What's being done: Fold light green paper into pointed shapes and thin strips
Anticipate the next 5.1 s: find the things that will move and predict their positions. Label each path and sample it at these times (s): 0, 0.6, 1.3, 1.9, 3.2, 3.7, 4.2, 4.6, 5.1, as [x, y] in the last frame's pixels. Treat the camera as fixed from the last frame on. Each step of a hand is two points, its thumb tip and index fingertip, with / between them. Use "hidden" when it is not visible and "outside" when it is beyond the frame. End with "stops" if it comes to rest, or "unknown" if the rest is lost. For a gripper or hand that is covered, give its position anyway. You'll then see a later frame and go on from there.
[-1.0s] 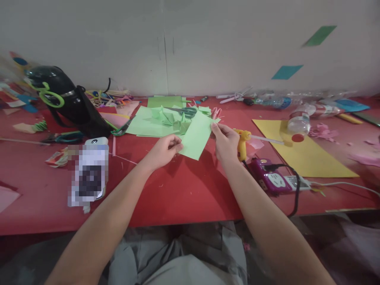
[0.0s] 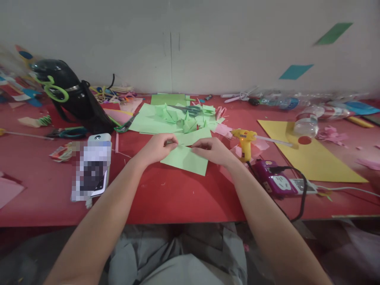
light green folded paper sheet: [186, 158] [177, 155] [177, 157] [182, 153] [181, 136] [189, 141] [188, 144] [185, 151] [185, 155]
left hand: [178, 144]/[178, 147] [169, 141]/[169, 143] [177, 144]/[179, 145] [171, 146]/[169, 149] [183, 135]/[178, 134] [185, 134]/[183, 142] [184, 139]/[180, 137] [182, 140]/[181, 136] [184, 142]/[181, 142]
right hand: [193, 150]/[192, 152] [199, 149]/[200, 154] [189, 146]/[186, 150] [196, 142]/[194, 145] [185, 146]/[188, 131] [189, 139]/[188, 131] [192, 137]/[193, 139] [191, 140]/[188, 137] [193, 142]/[185, 138]

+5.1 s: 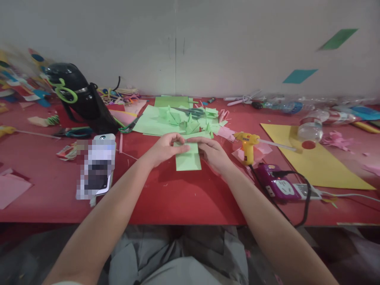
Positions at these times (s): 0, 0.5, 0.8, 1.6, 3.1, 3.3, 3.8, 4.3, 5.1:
left hand: [187, 144]/[184, 144] [190, 148]/[188, 141] [188, 140]/[184, 141] [191, 144]/[182, 140] [186, 141]/[190, 139] [188, 141]/[190, 137] [190, 145]/[182, 142] [183, 138]/[178, 131] [189, 135]/[189, 137]
right hand: [196, 144]/[188, 140] [192, 145]/[188, 141] [190, 146]/[190, 142] [190, 143]/[189, 141] [190, 145]/[186, 140] [191, 145]/[188, 140] [195, 144]/[192, 143] [191, 144]/[191, 149] [191, 143]/[196, 148]

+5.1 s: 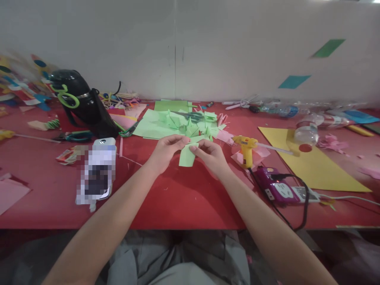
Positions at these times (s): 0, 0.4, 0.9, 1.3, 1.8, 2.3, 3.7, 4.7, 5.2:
light green folded paper sheet: [188, 154] [190, 153] [189, 152] [188, 151] [190, 150] [192, 148] [195, 149] [186, 167] [186, 167]
left hand: [189, 139]/[188, 141] [191, 146]/[190, 140] [191, 147]/[189, 141] [190, 146]/[189, 141] [192, 147]/[190, 142] [188, 145]/[184, 142] [188, 146]/[183, 147] [188, 154]/[185, 155] [187, 153]/[184, 157]
right hand: [191, 147]/[196, 152] [194, 146]/[194, 147] [193, 146]/[193, 148] [192, 148]/[194, 148] [195, 144]/[195, 139] [195, 144]/[193, 139] [198, 142]/[198, 143] [189, 152]/[191, 158] [188, 153]/[192, 159]

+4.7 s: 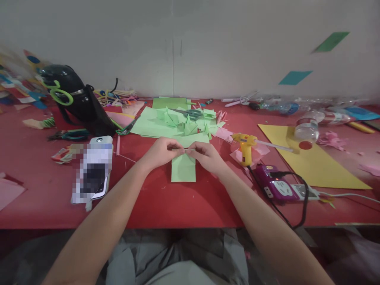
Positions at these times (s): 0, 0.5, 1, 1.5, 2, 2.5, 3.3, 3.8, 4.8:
light green folded paper sheet: [183, 165] [184, 165] [183, 161] [183, 147] [184, 144] [188, 146] [190, 149] [189, 152] [187, 159]
left hand: [186, 152]/[183, 153] [185, 151]/[181, 155] [181, 144]/[178, 148] [179, 140]/[175, 140] [186, 150]/[185, 141] [187, 148]/[191, 140] [191, 146]/[188, 147] [188, 146]/[188, 146] [188, 146]/[187, 150]
right hand: [187, 150]/[189, 156] [185, 151]/[190, 157] [188, 145]/[190, 151] [186, 147]/[186, 145] [189, 146]/[187, 140] [187, 147]/[191, 131] [183, 152]/[192, 150] [191, 142]/[193, 147] [186, 150]/[191, 157]

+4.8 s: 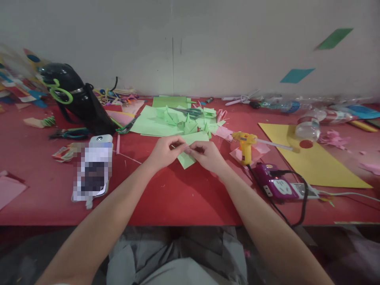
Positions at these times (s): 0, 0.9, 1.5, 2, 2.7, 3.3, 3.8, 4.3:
light green folded paper sheet: [186, 158] [181, 149] [185, 156] [189, 144] [186, 140] [188, 144] [186, 149] [189, 147]
left hand: [188, 145]/[187, 148] [182, 138]/[178, 141] [187, 144]/[183, 149] [183, 136]/[185, 132] [173, 143]/[178, 133] [182, 142]/[180, 138] [181, 151]/[187, 141] [182, 150]/[187, 141]
right hand: [185, 149]/[191, 156] [188, 150]/[191, 157] [186, 148]/[191, 156] [193, 139]/[194, 145] [194, 139]/[200, 150] [197, 138]/[198, 141] [199, 138]/[202, 141] [197, 142]/[197, 141]

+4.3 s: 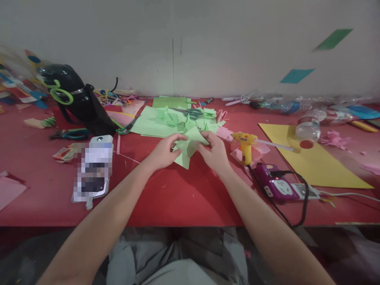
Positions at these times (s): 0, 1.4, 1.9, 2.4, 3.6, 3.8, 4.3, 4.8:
left hand: [182, 151]/[188, 141] [186, 139]/[187, 136] [188, 139]/[189, 137] [178, 133]/[178, 132] [187, 145]/[187, 141] [189, 152]/[189, 146] [190, 153]/[192, 145] [190, 145]/[190, 148]
right hand: [197, 142]/[197, 141] [196, 145]/[197, 146] [196, 144]/[208, 134] [193, 143]/[194, 143] [193, 143]/[192, 142] stops

